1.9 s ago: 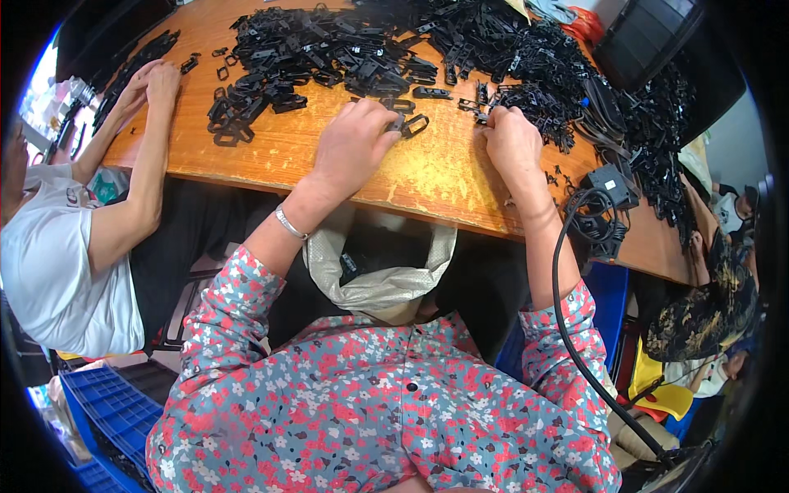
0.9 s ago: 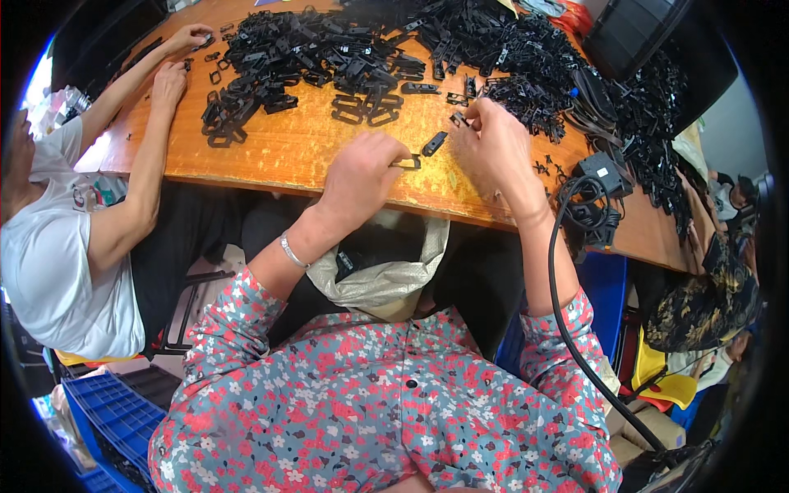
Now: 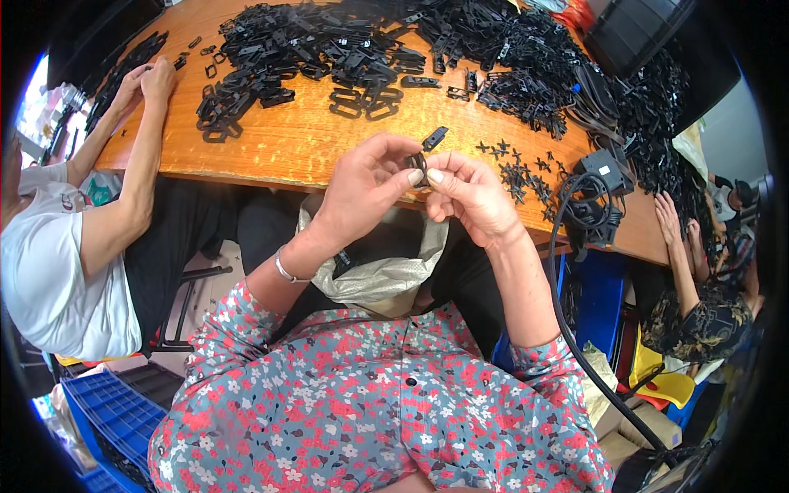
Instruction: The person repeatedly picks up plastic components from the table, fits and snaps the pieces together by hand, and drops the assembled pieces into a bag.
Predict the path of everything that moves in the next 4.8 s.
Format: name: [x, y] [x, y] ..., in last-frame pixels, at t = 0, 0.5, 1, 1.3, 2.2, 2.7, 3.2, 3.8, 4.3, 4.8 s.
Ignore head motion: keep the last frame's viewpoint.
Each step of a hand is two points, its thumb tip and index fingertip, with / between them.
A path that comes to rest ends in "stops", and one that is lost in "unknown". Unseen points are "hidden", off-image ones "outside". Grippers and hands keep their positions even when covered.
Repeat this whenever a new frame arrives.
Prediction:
black plastic rectangular frame: [417, 169] [403, 161] [401, 157] [400, 157] [395, 155] [431, 167] [449, 199] [464, 170] [438, 178] [411, 180]
small black plastic insert: [423, 173] [423, 152] [406, 157] [404, 157] [397, 155] [431, 167] [449, 199] [464, 170] [438, 178] [411, 180]
black plastic lever: [419, 81] [419, 81] [419, 81] [419, 81] [419, 81] [419, 81] [419, 57] [437, 143] [402, 162] [400, 161]
left hand: [416, 177]/[416, 151] [398, 164]/[394, 144] [393, 166]/[390, 146] [394, 166]/[391, 146] [393, 165]/[390, 145] [419, 150]/[418, 149] [411, 79]/[412, 75] [431, 145]/[442, 131] [396, 162]/[403, 146] [392, 163]/[401, 144]
right hand: [433, 172]/[423, 167] [433, 153]/[434, 150] [419, 153]/[422, 149] [413, 151]/[417, 145] [409, 149]/[410, 145] [442, 151]/[423, 163] [467, 188]/[442, 200] [483, 169]/[452, 162] [461, 171]/[431, 171] [412, 188]/[413, 169]

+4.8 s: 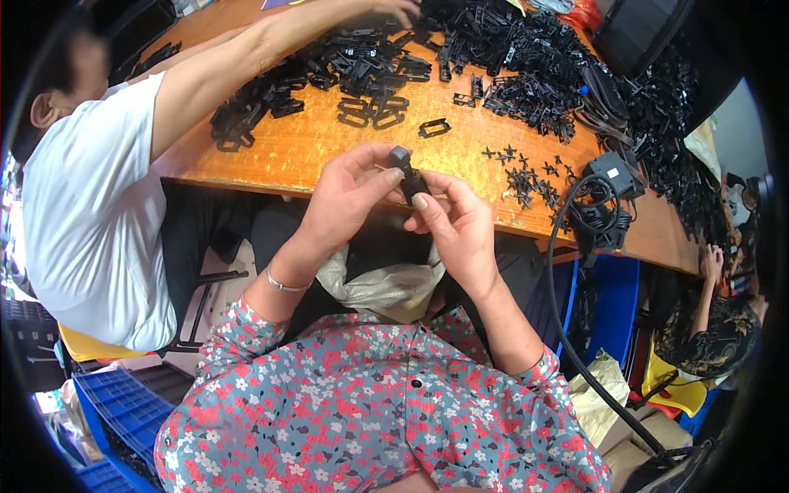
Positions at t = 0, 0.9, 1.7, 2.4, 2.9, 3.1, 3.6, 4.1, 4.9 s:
black plastic rectangular frame: [415, 189] [418, 188] [423, 186] [424, 195] [431, 232] [421, 227] [397, 239] hidden hidden
small black plastic insert: [415, 189] [418, 188] [423, 186] [424, 195] [413, 214] [408, 222] [397, 239] hidden hidden
black plastic lever: [404, 170] [408, 180] [412, 178] [412, 188] [430, 232] [420, 227] [397, 239] hidden hidden
left hand: [396, 172]/[405, 153] [409, 184]/[413, 157] [408, 178]/[412, 157] [411, 182]/[413, 167] [422, 179]/[453, 197] [405, 165]/[430, 182] [376, 175]/[398, 189] [413, 138]/[407, 122] [424, 151]/[423, 132]
right hand: [417, 196]/[417, 177] [413, 206]/[431, 190] [417, 198]/[429, 177] [417, 209]/[419, 188] [407, 234]/[403, 225] [401, 228]/[403, 223] [398, 249]/[389, 246] [437, 185]/[437, 184] [477, 109]/[479, 106]

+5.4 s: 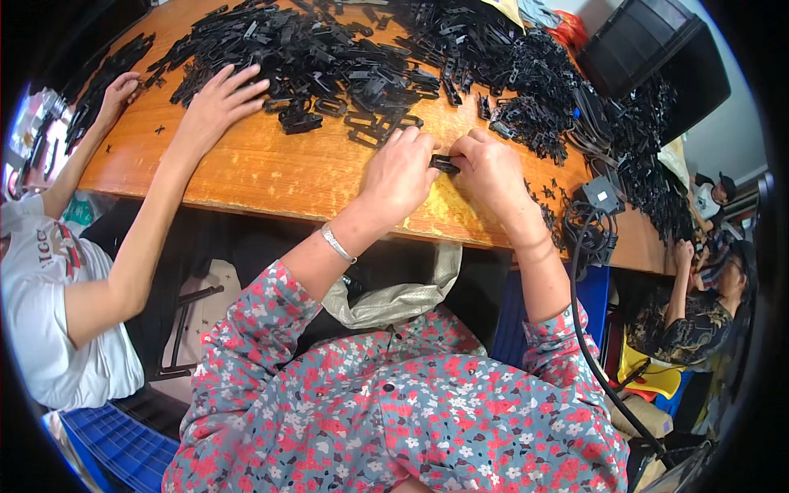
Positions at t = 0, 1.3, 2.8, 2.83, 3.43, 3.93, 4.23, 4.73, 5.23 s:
black plastic rectangular frame: [441, 164] [445, 166] [477, 174] [480, 170] [457, 180] [451, 190] [428, 216] [404, 253] [402, 259]
small black plastic insert: [448, 164] [449, 166] [480, 174] [483, 170] [459, 180] [453, 190] [430, 216] [406, 253] [404, 260]
black plastic lever: hidden hidden [444, 116] [443, 125] [442, 162] [440, 182] [420, 213] [399, 252] [399, 259]
left hand: [432, 172]/[432, 149] [443, 171]/[437, 158] [450, 114]/[447, 96] [445, 120]/[442, 102] [448, 181]/[447, 144] [445, 194]/[447, 168] [440, 146]/[466, 166] [387, 171]/[411, 175] [412, 172]/[410, 163]
right hand: [456, 160]/[460, 158] [456, 166]/[461, 163] [479, 182]/[461, 170] [479, 179]/[464, 166] [443, 189]/[452, 175] [435, 201]/[442, 180] [419, 224]/[409, 218] [401, 262]/[389, 254] [409, 273]/[403, 268]

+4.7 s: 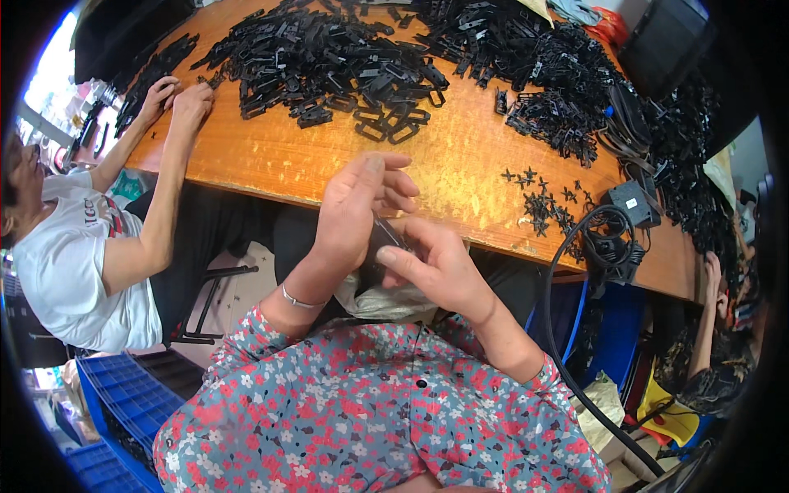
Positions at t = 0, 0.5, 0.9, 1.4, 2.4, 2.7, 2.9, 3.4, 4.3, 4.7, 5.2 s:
black plastic rectangular frame: hidden hidden [416, 136] [446, 159] [455, 172] [454, 172] [456, 172] [452, 164] [478, 207] [476, 213] [487, 187]
small black plastic insert: hidden hidden hidden [495, 131] [470, 163] [464, 166] [459, 171] [455, 164] [478, 207] [476, 213] [487, 187]
black plastic lever: [501, 101] [501, 101] [501, 101] [501, 101] [501, 101] [501, 101] [501, 101] [501, 101] [499, 106] [495, 104] [456, 169]
left hand: [375, 160]/[406, 166] [409, 164]/[411, 155] [405, 148]/[400, 139] [446, 178]/[436, 164] [456, 193]/[463, 151] [453, 193]/[461, 149] [453, 192]/[464, 147] [448, 173]/[445, 143] [489, 106]/[502, 102] [490, 106]/[492, 97] [455, 170]/[456, 145]
right hand: [385, 250]/[378, 242] [405, 265]/[403, 260] [515, 137]/[517, 136] [506, 134]/[509, 132] [480, 167]/[489, 164] [472, 172]/[480, 172] [465, 173]/[474, 171] [467, 173]/[475, 171] [494, 204]/[470, 214] [491, 210]/[467, 221] [498, 194]/[481, 186]

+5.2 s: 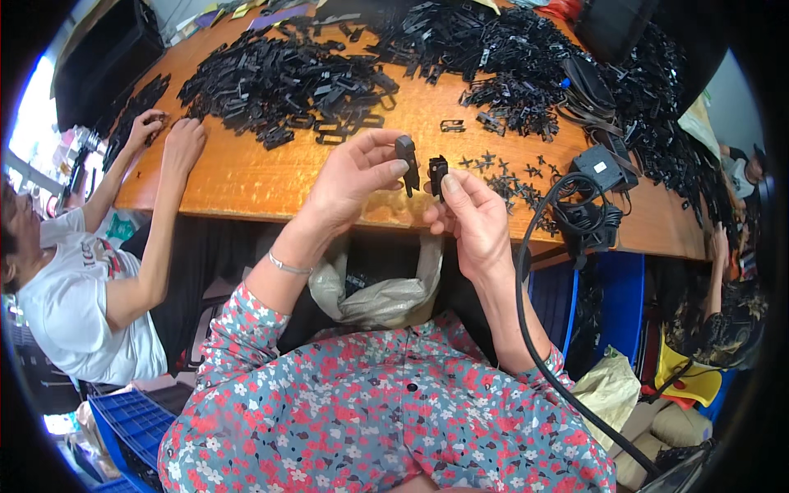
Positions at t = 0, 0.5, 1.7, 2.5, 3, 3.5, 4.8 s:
black plastic rectangular frame: [438, 175] [410, 199] [384, 231] hidden hidden hidden hidden
small black plastic insert: [438, 175] [410, 199] [384, 231] hidden hidden hidden hidden
black plastic lever: [407, 164] [400, 183] [379, 230] hidden hidden hidden hidden
black plastic rectangular frame: [330, 139] [330, 139] [330, 139] [334, 140] [379, 160] [395, 164] [391, 166]
small black plastic insert: [452, 124] [452, 124] [452, 124] [452, 124] [454, 124] [419, 150] [393, 166]
left hand: [403, 164]/[404, 141] [402, 198]/[404, 170] [361, 160]/[407, 171] [330, 148]/[327, 137] [370, 167]/[367, 158] [385, 173]/[388, 136] [389, 167]/[386, 148]
right hand: [448, 179]/[434, 175] [407, 213]/[414, 194] [375, 239]/[367, 234] [379, 251]/[383, 236] [463, 126]/[461, 120] [432, 139]/[437, 134] [406, 164]/[409, 161]

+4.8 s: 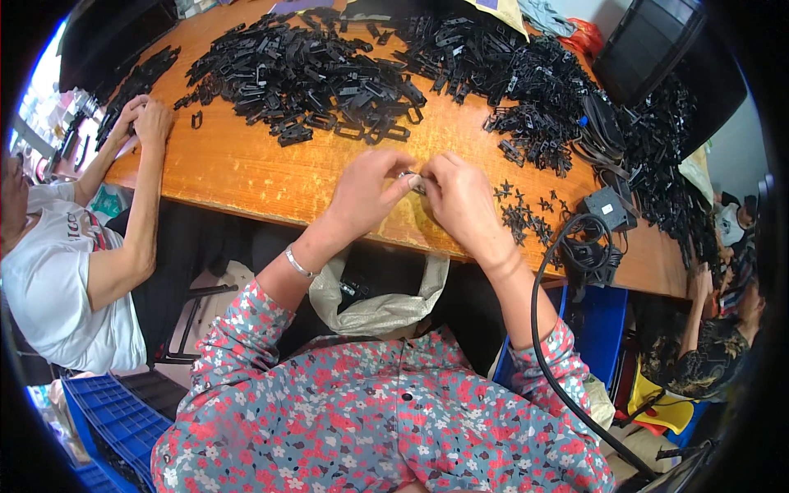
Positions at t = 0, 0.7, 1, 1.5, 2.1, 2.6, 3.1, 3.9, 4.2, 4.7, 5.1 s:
black plastic rectangular frame: [413, 181] [441, 205] [438, 207] [439, 209] [438, 211] [436, 212] [438, 213] [440, 212] [438, 212] [439, 214] [436, 219]
small black plastic insert: [417, 182] [443, 204] [442, 205] [443, 207] [442, 208] [443, 209] [445, 208] [449, 207] [447, 207] stops
left hand: [413, 183]/[412, 163] [426, 88]/[431, 83] [405, 95]/[418, 92] [394, 74]/[395, 65] [394, 60]/[410, 51] [432, 96]/[450, 92] [500, 85]/[502, 75] [519, 102]/[535, 86] [518, 94]/[523, 86] [503, 87]/[506, 77] [521, 65]/[526, 57]
right hand: [431, 182]/[435, 180] [453, 205]/[433, 205] [448, 208]/[429, 205] [449, 212]/[429, 207] [450, 214]/[430, 209] [448, 214]/[426, 210] [450, 215]/[425, 212] [451, 214]/[423, 213] [451, 215]/[424, 213] [450, 217]/[423, 213] [446, 224]/[422, 218]

